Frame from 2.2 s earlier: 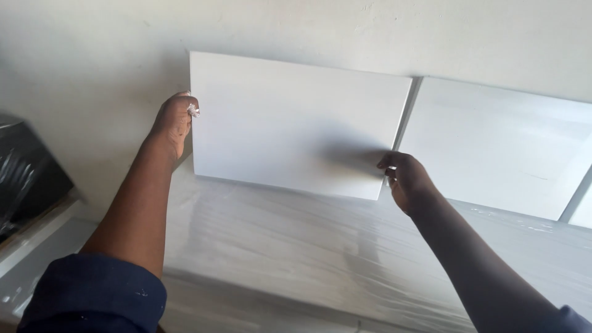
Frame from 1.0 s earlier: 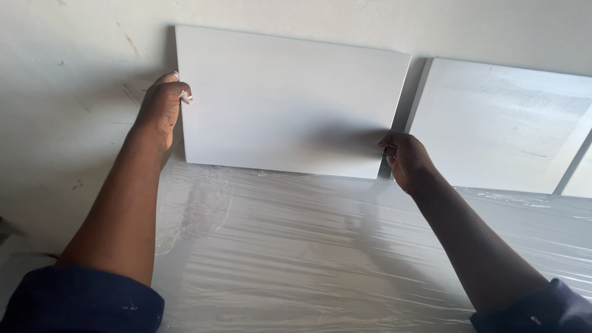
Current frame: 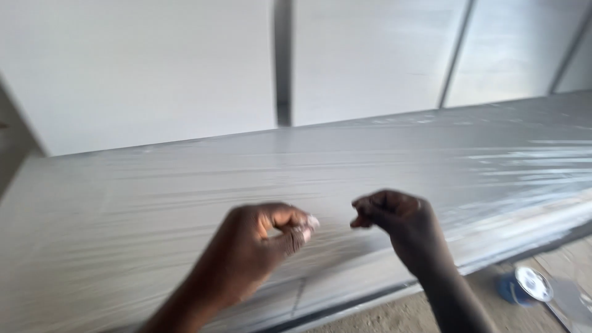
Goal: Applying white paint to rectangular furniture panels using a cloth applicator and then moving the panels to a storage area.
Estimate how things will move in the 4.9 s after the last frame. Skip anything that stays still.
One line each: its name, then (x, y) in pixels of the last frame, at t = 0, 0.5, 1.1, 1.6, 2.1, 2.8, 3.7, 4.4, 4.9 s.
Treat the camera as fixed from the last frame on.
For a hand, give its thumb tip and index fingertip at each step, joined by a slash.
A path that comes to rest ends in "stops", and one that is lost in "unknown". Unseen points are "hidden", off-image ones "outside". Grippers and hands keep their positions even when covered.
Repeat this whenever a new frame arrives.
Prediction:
left hand: (309, 231)/(315, 227) outside outside outside outside outside outside unknown
right hand: (362, 206)/(357, 206) outside outside outside outside outside unknown

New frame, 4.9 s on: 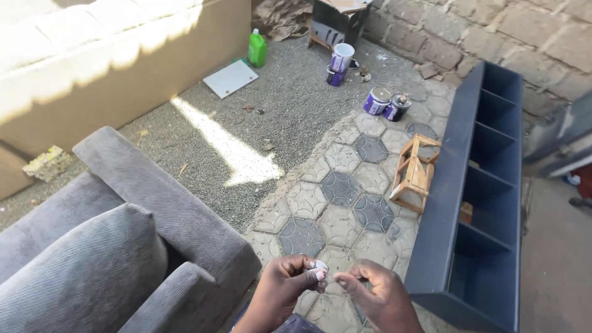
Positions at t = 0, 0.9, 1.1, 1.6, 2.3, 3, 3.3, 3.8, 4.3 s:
left hand: (324, 277)/(320, 277) (339, 62)/(335, 60) (328, 41)/(326, 41) outside outside (250, 25)/(251, 30) (250, 44)/(248, 50) (245, 54)/(241, 60) (240, 51)/(236, 57)
right hand: (339, 274)/(354, 293) (341, 59)/(338, 64) (333, 33)/(326, 39) outside outside (255, 28)/(256, 34) (252, 65)/(253, 65) (248, 73)/(254, 72) (241, 58)/(243, 63)

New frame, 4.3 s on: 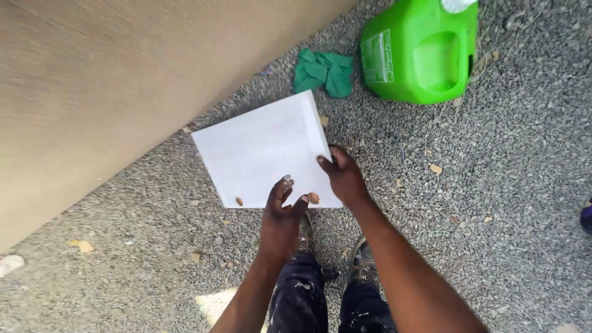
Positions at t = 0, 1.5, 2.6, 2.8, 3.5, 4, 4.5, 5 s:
white panel with hinge holes and a white-bordered brown face: (265, 154) outside outside outside outside outside outside outside

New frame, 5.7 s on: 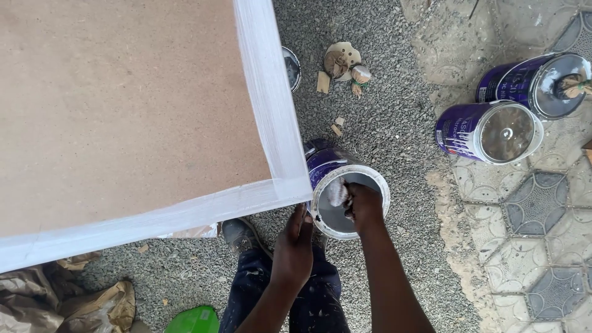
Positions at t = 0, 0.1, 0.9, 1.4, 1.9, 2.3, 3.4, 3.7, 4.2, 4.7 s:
white and orange cloth applicator: (339, 192) (339, 193) (344, 183) (339, 198) (338, 229) (357, 227) (420, 210) (409, 205) (408, 200) (406, 207)
open purple paint bucket with white rim: (346, 194) (346, 194) (346, 194) (346, 194) (346, 194) (346, 194) (350, 211) (341, 203) (340, 191) (344, 198)
left hand: (310, 219)/(303, 203) (309, 214)/(303, 201) (309, 217)/(304, 203) (304, 219)/(314, 216) (298, 219)/(315, 223) (299, 222)/(311, 220) (322, 230)/(318, 210) (312, 213)/(302, 198) (312, 218)/(305, 193) (304, 193)/(301, 194)
right hand: (347, 188)/(346, 193) (350, 193)/(348, 198) (343, 187)/(338, 188) (349, 192)/(348, 197) (335, 223)/(343, 232) (363, 219)/(353, 223) (419, 221)/(416, 213) (408, 211)/(399, 200) (408, 209)/(403, 208) (408, 215)/(409, 215)

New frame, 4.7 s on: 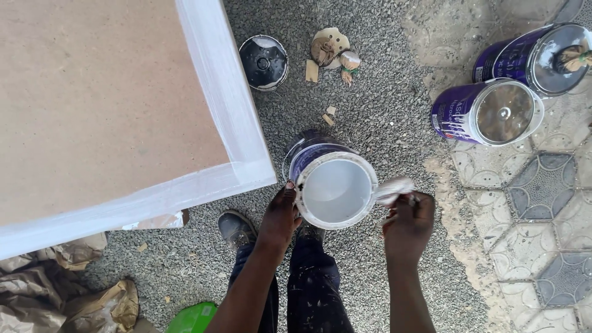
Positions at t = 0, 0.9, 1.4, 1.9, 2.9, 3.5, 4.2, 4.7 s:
white panel with hinge holes and a white-bordered brown face: (67, 100) (67, 100) (67, 100) (25, 86) (31, 99) (42, 100) (35, 95) (31, 91)
white and orange cloth applicator: (394, 191) (325, 219) (327, 171) (252, 29) outside outside outside outside
left hand: (290, 183)/(290, 185) (283, 194)/(290, 197) (113, 48)/(83, 63) outside (146, 8)/outside (143, 9)/outside outside outside
right hand: (399, 201)/(400, 200) (328, 212)/(325, 209) (345, 182)/(334, 149) (264, 36)/(279, 36) outside outside outside outside

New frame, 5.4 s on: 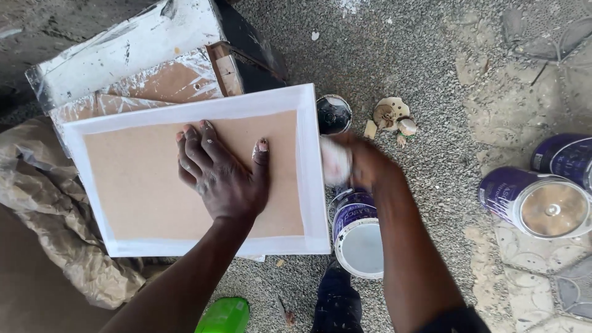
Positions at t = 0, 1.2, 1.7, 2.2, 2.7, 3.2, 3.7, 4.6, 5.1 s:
white panel with hinge holes and a white-bordered brown face: (202, 176) (177, 179) (169, 183) (162, 183) (167, 181) (183, 179) (200, 174) (204, 177) (200, 175)
white and orange cloth applicator: (335, 162) (352, 243) (329, 181) (314, 87) (346, 60) (356, 262) (318, 7) (345, 258) (337, 109)
right hand: (332, 143)/(327, 154) (352, 230)/(349, 232) (329, 184)/(321, 175) (334, 98)/(318, 92) (350, 63)/(350, 52) (360, 261)/(362, 261) (324, 13)/outside (346, 247)/(335, 241) (346, 99)/(336, 113)

